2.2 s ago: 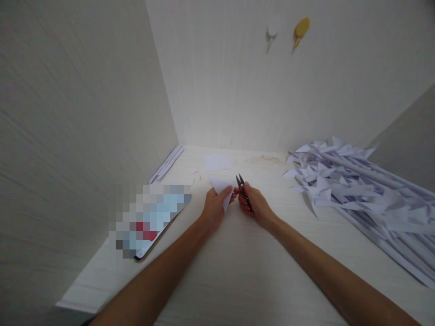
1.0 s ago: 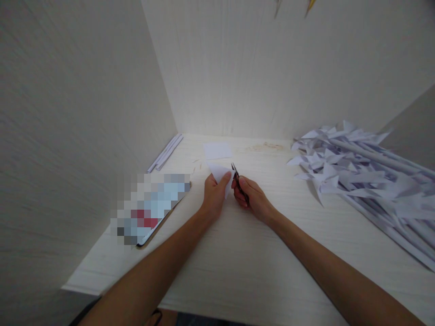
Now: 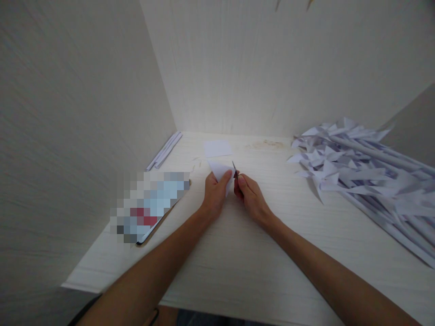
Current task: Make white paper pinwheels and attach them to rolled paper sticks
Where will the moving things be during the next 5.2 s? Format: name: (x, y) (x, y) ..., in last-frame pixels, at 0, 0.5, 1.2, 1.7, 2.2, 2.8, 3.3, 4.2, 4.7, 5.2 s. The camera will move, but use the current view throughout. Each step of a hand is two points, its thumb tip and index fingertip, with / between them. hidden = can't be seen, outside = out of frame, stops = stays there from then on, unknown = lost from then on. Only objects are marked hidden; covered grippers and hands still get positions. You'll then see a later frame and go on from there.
creased white paper square: (221, 171) (223, 172) (222, 172) (224, 174) (228, 175) (230, 175) (230, 174) (256, 177) (266, 176) (273, 198)
small metal thread snips: (237, 176) (238, 177) (239, 177) (253, 167) (249, 179) (251, 178) (250, 179) (281, 186) (291, 186) (293, 188)
left hand: (233, 170)/(233, 170) (234, 172)/(234, 172) (234, 171)/(233, 171) (236, 171)/(233, 173) (229, 165)/(226, 168) (224, 168)/(222, 179) (236, 169)/(225, 183) outside (272, 178)/(262, 186) (275, 183)/(266, 197)
right hand: (239, 174)/(238, 191) (240, 174)/(241, 193) (240, 172)/(241, 191) (247, 170)/(241, 175) (234, 185)/(239, 190) (239, 183)/(244, 190) (238, 184)/(244, 191) (264, 190)/(267, 196) (273, 188)/(279, 198) (275, 186)/(280, 198)

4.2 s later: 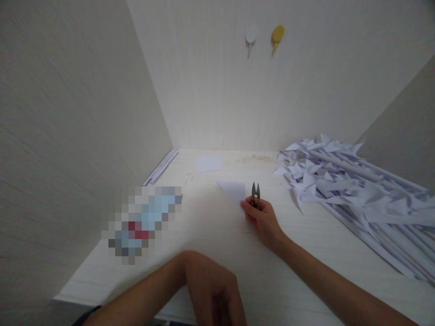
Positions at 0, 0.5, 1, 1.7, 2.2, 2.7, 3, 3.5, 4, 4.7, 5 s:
creased white paper square: (235, 190) (245, 189) (251, 209) (250, 196) (244, 189) (228, 179) (226, 178) (225, 177) (230, 180) (247, 201) (247, 204)
small metal thread snips: (256, 197) (267, 197) (268, 199) (266, 199) (260, 200) (251, 204) (251, 205) (249, 205) (262, 197) (267, 194) (265, 196)
left hand: outside (249, 191)/(243, 198) (251, 195)/(246, 208) (247, 187)/(245, 202) (250, 191)/(246, 200) (234, 181)/(230, 186) (231, 180)/(228, 183) (229, 180)/(228, 182) (237, 182)/(233, 186) (253, 204)/(250, 207) (252, 202)/(250, 207)
right hand: (240, 201)/(246, 207) (251, 200)/(257, 209) (252, 198)/(258, 209) (252, 196)/(258, 211) (248, 199)/(253, 213) (250, 196)/(241, 209) (250, 199)/(245, 213) (246, 201)/(246, 214) (249, 201)/(254, 208) (252, 201)/(252, 195) (253, 200)/(252, 200)

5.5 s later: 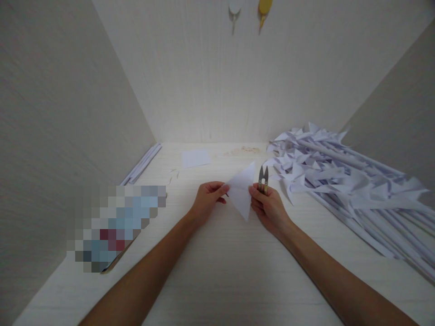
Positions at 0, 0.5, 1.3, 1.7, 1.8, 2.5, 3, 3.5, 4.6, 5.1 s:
creased white paper square: (241, 190) (239, 190) (242, 195) (244, 199) (243, 198) (233, 185) (234, 182) (245, 197) (229, 182) (229, 154)
small metal thread snips: (263, 183) (258, 186) (253, 189) (255, 187) (255, 187) (269, 181) (272, 182) (274, 179) (285, 182) (273, 181)
left hand: (233, 187)/(232, 190) (239, 193)/(226, 203) (254, 215)/(240, 214) (252, 213)/(238, 209) (253, 216)/(236, 207) (218, 176)/(211, 184) (222, 177)/(224, 180) (239, 195)/(229, 205) (228, 183)/(223, 180) (235, 162)/(231, 166)
right hand: (247, 187)/(254, 193) (240, 192)/(249, 199) (244, 198)/(247, 202) (250, 197)/(248, 200) (249, 199)/(246, 197) (252, 183)/(261, 192) (252, 184)/(260, 194) (251, 189)/(254, 186) (264, 182)/(271, 185) (253, 190)/(258, 192)

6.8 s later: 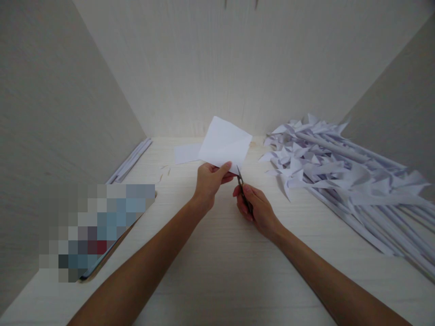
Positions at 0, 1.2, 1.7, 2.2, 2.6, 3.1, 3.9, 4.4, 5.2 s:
creased white paper square: (225, 145) (228, 145) (231, 148) (233, 151) (236, 153) (237, 154) (241, 156) (226, 161) (225, 142)
small metal thread snips: (243, 191) (244, 188) (244, 186) (246, 185) (247, 183) (248, 182) (249, 181) (245, 180) (247, 184)
left hand: (232, 163)/(233, 166) (236, 165)/(235, 167) (239, 168)/(237, 169) (242, 171)/(240, 172) (244, 173)/(242, 175) (247, 175)/(243, 175) (249, 177)/(244, 178) (220, 159)/(214, 168) (229, 160)/(228, 171)
right hand: (242, 183)/(235, 196) (243, 182)/(238, 196) (243, 182)/(239, 196) (243, 181)/(241, 196) (245, 181)/(242, 194) (245, 180)/(243, 194) (248, 178)/(247, 195) (246, 181)/(244, 197) (246, 180)/(240, 194)

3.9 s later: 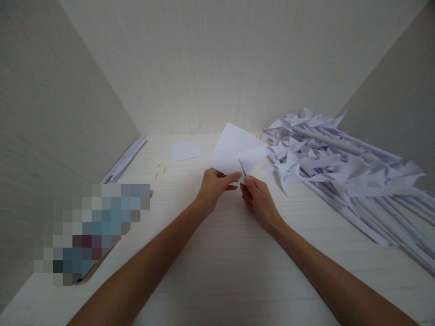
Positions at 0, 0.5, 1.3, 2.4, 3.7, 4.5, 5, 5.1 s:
creased white paper square: (237, 152) (221, 157) (219, 137) (225, 141) (229, 145) (236, 149) stops
small metal thread snips: (245, 177) (241, 176) (243, 180) (240, 184) (241, 179) (244, 178) stops
left hand: (245, 173)/(241, 174) (216, 155)/(209, 165) (224, 156)/(223, 167) (233, 161)/(234, 171) (235, 166)/(236, 176) (239, 173)/(238, 179) (242, 175)/(241, 182) (242, 174)/(240, 182)
right hand: (244, 174)/(243, 191) (242, 177)/(241, 193) (242, 176)/(237, 190) (239, 179)/(234, 192) (241, 178)/(238, 193) (242, 177)/(241, 193) stops

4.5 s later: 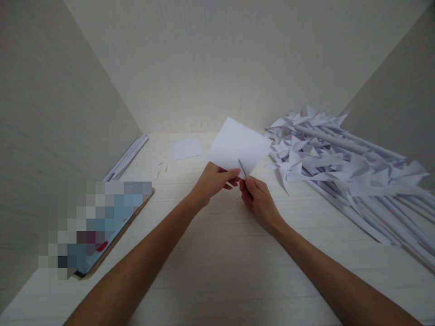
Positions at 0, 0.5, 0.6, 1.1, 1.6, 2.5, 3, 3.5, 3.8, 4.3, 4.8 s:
creased white paper square: (238, 148) (241, 148) (241, 148) (231, 141) (239, 151) (221, 134) (229, 135) (229, 137) (234, 141) (238, 147) (240, 148)
small metal thread snips: (245, 177) (247, 176) (247, 177) (246, 175) (262, 171) (240, 182) (243, 181) (244, 181) (246, 178) (248, 175) (249, 175)
left hand: (241, 172)/(240, 177) (243, 173)/(242, 180) (243, 173)/(242, 180) (239, 165)/(238, 173) (235, 163)/(229, 166) (230, 155)/(228, 160) (235, 160)/(234, 163) (238, 161)/(235, 164) (243, 164)/(238, 170) (248, 169)/(243, 174) (249, 171)/(244, 176)
right hand: (244, 175)/(242, 191) (245, 173)/(244, 190) (246, 174)/(244, 190) (247, 173)/(242, 188) (247, 174)/(252, 181) (240, 178)/(233, 191) (243, 176)/(236, 190) (243, 177)/(240, 192) (245, 175)/(241, 190) (247, 173)/(244, 189) (248, 172)/(245, 189)

